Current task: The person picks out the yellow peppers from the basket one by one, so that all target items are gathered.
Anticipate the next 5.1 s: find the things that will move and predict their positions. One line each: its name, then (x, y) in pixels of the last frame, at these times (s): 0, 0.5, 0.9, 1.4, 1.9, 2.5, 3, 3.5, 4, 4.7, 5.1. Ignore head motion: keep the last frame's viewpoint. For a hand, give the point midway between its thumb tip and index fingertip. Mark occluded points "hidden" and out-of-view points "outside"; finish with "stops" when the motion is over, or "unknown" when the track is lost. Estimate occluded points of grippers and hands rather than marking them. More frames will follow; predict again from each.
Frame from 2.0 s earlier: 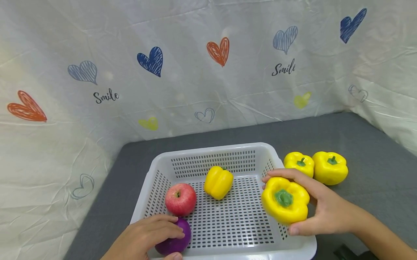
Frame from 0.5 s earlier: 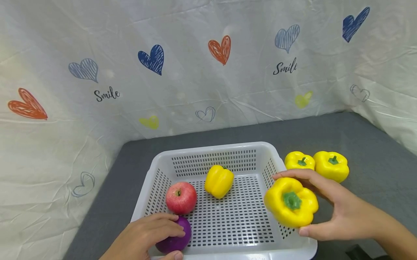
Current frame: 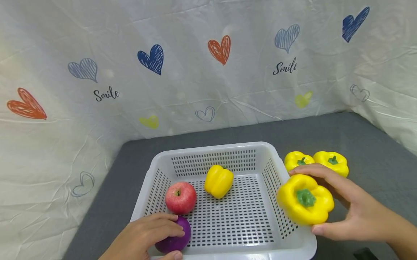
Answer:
yellow bell pepper: (305, 200) (320, 196) (328, 196) (322, 194) (316, 193) (310, 195) (297, 196) (297, 188) stops
right hand: (304, 201) (320, 197) (328, 195) (320, 193) (313, 193) (307, 197) (305, 204) (306, 201) (298, 188) (251, 189) (232, 194)

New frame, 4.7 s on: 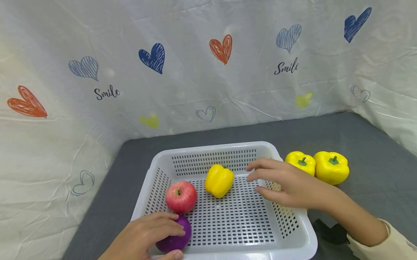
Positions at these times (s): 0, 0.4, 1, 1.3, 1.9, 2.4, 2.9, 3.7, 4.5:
yellow bell pepper: (220, 181) (220, 181) (223, 184) (219, 184) (220, 190) (226, 191) (243, 202) (249, 208) (254, 209)
right hand: (252, 188) (232, 193) (229, 191) (229, 195) (224, 195) (225, 200) (235, 209) (237, 214) (242, 214)

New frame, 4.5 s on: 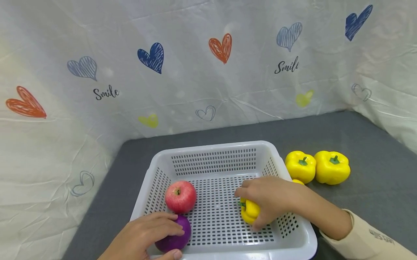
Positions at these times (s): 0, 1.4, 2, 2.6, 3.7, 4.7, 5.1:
yellow bell pepper: (253, 209) (252, 211) (259, 211) (270, 208) (287, 204) (321, 197) (329, 197)
right hand: (242, 214) (241, 218) (247, 218) (259, 216) (272, 210) (304, 202) (314, 202)

